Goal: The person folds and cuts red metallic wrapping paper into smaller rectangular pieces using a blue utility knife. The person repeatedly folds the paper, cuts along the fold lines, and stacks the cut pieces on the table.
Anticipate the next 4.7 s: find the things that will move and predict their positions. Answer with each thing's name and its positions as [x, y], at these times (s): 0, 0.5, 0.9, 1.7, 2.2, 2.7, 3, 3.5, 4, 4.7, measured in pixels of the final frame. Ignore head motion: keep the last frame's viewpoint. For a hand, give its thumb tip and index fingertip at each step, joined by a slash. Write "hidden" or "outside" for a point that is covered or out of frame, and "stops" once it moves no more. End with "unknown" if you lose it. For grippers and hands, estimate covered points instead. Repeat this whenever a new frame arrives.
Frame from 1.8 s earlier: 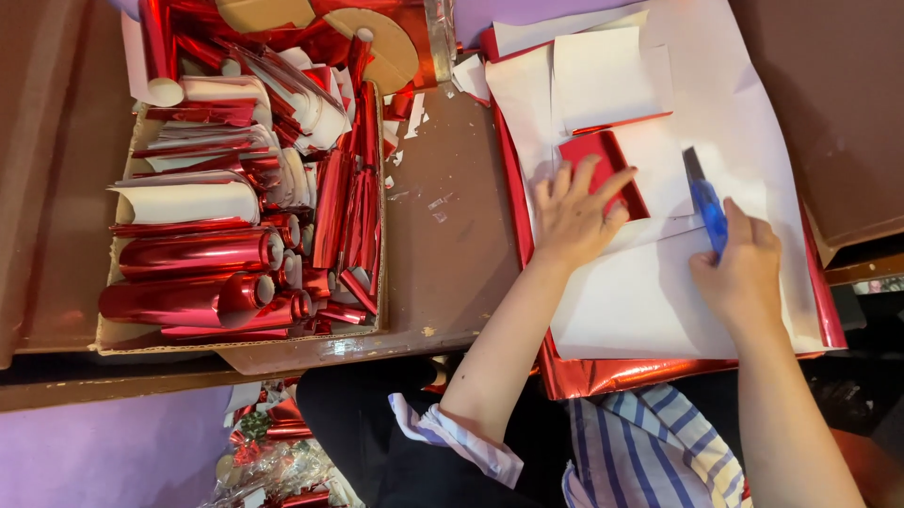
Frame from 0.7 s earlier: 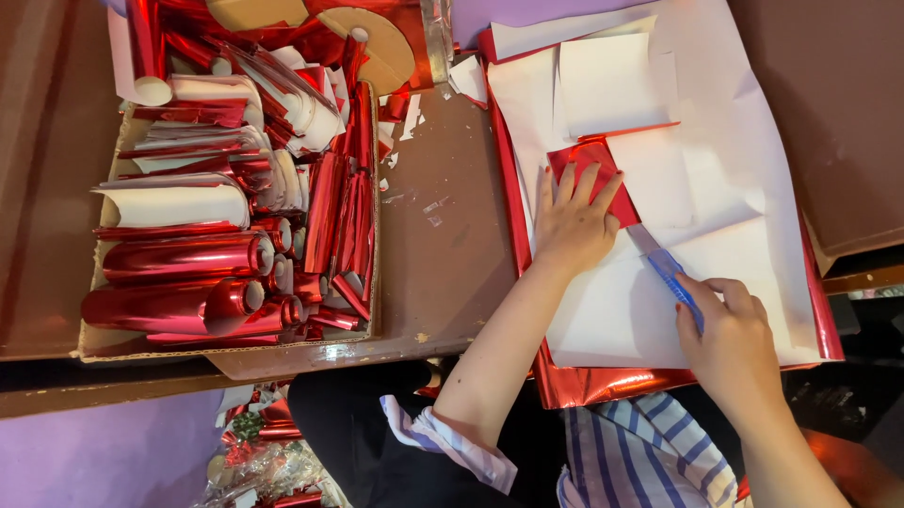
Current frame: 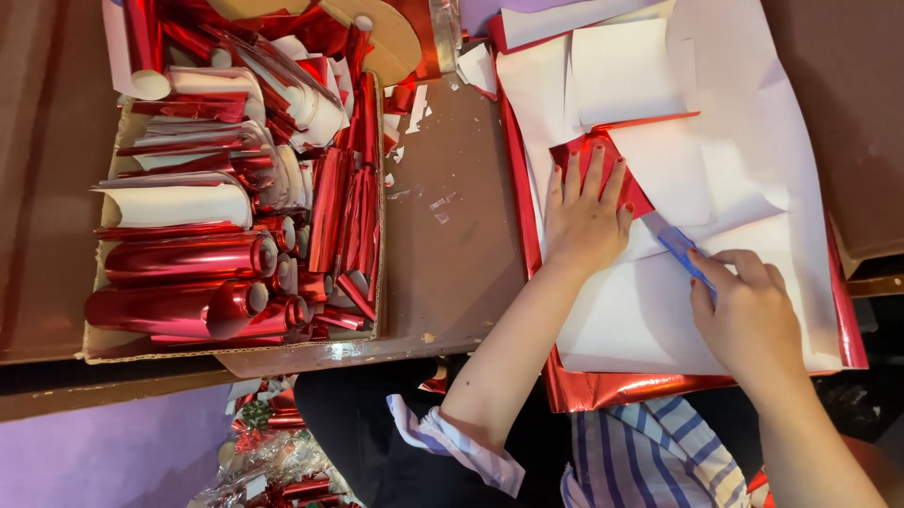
blue utility knife: [678, 247] [682, 242] [681, 257] [681, 229] [665, 199] [681, 173] [716, 221] [761, 220] stops
small red metallic paper piece: [602, 174] [602, 176] [607, 181] [610, 182] [610, 182] [604, 179] [566, 146] [481, 138] [439, 183] [439, 183]
small red metallic paper piece: [630, 75] [630, 75] [630, 75] [630, 75] [630, 75] [630, 75] [630, 75] [642, 87] [625, 208] [617, 207]
left hand: [628, 205]/[620, 162] [629, 205]/[614, 161] [633, 214]/[627, 171] [633, 217]/[628, 171] [632, 217]/[629, 171] [649, 227]/[649, 184] [595, 201]/[609, 193] [567, 187]/[511, 156] [627, 200]/[623, 173] [599, 218]/[584, 175]
right hand: [704, 284]/[693, 253] [708, 277]/[696, 252] [706, 289]/[695, 264] [699, 261]/[689, 236] [687, 231]/[674, 209] [676, 213]/[682, 183] [679, 164]/[688, 147] [648, 181]/[634, 152] [626, 253]/[620, 247] [626, 185]/[624, 177]

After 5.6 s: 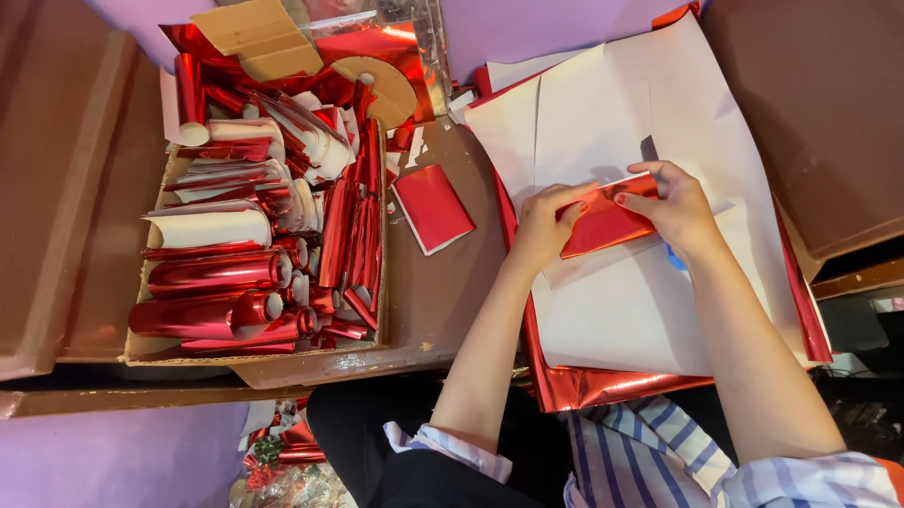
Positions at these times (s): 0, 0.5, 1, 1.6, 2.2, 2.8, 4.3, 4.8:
blue utility knife: [661, 200] [661, 200] [661, 200] [661, 200] [661, 200] [664, 187] [615, 263] [615, 257]
small red metallic paper piece: [607, 217] [610, 233] [604, 206] [598, 215] [594, 212] [582, 200] [561, 190] [561, 190]
left hand: [587, 205]/[598, 184] [592, 218]/[605, 200] [567, 202]/[576, 182] [562, 210]/[575, 200] [563, 210]/[575, 193] [571, 216]/[571, 187] [582, 211]/[560, 178] [582, 220]/[565, 185]
right hand: [620, 202]/[633, 170] [620, 212]/[624, 202] [622, 219]/[658, 189] [615, 234]/[618, 230] [564, 279]/[608, 231] [671, 231]/[679, 216] [651, 295]/[651, 264] [656, 285]/[655, 258]

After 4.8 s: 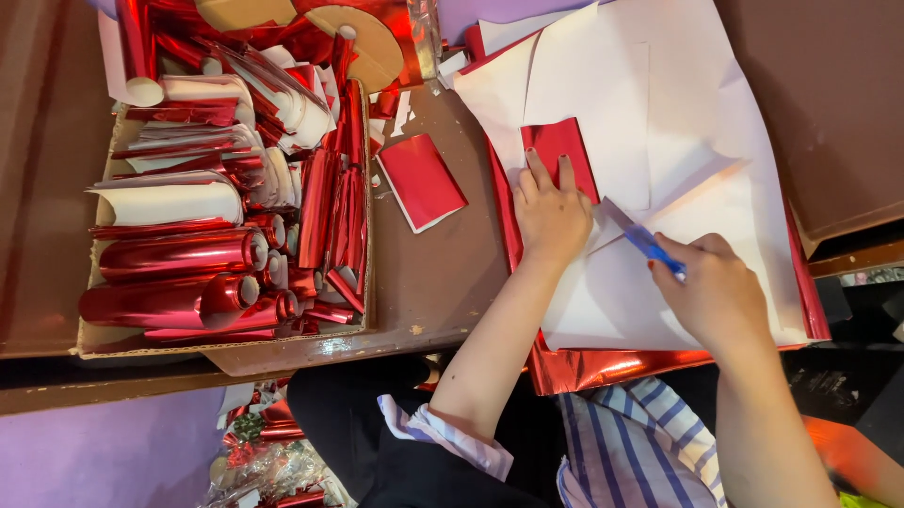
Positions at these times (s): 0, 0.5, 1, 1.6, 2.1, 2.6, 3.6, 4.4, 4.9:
blue utility knife: [644, 241] [620, 241] [624, 250] [623, 250] [624, 248] [622, 251] [627, 226] [607, 173] [596, 133]
small red metallic paper piece: [561, 162] [561, 160] [560, 156] [560, 154] [560, 154] [560, 154] [557, 158] [556, 156] [520, 157]
right hand: [658, 264]/[656, 236] [632, 270]/[643, 246] [631, 278]/[643, 257] [631, 278]/[641, 258] [631, 279]/[641, 257] [629, 279]/[639, 256] [640, 251]/[637, 220] [620, 187]/[613, 167] [602, 158]/[606, 135]

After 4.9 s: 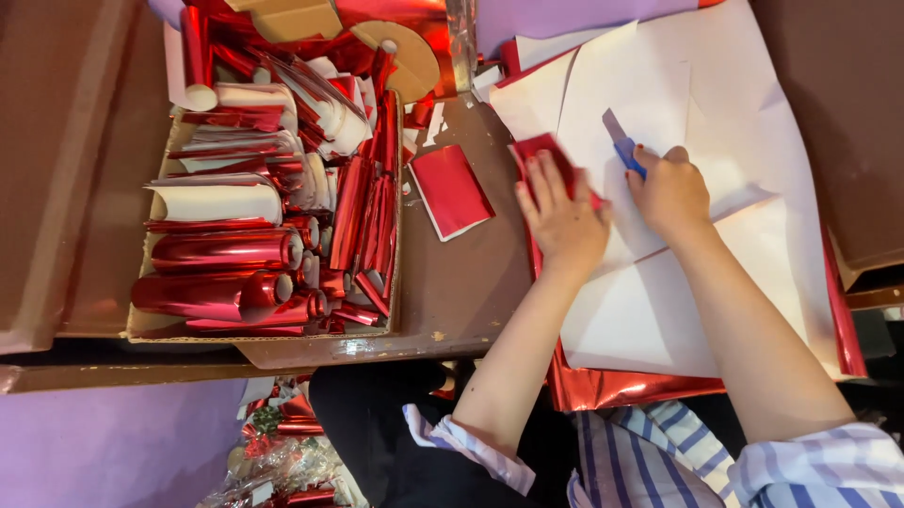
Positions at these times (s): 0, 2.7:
blue utility knife: [627, 151] [736, 181]
small red metallic paper piece: [549, 172] [460, 233]
larger white-backed red paper sheet: [671, 294] [668, 217]
left hand: [601, 205]/[575, 174] [617, 207]/[588, 234]
right hand: [632, 175]/[637, 153] [820, 233]/[835, 203]

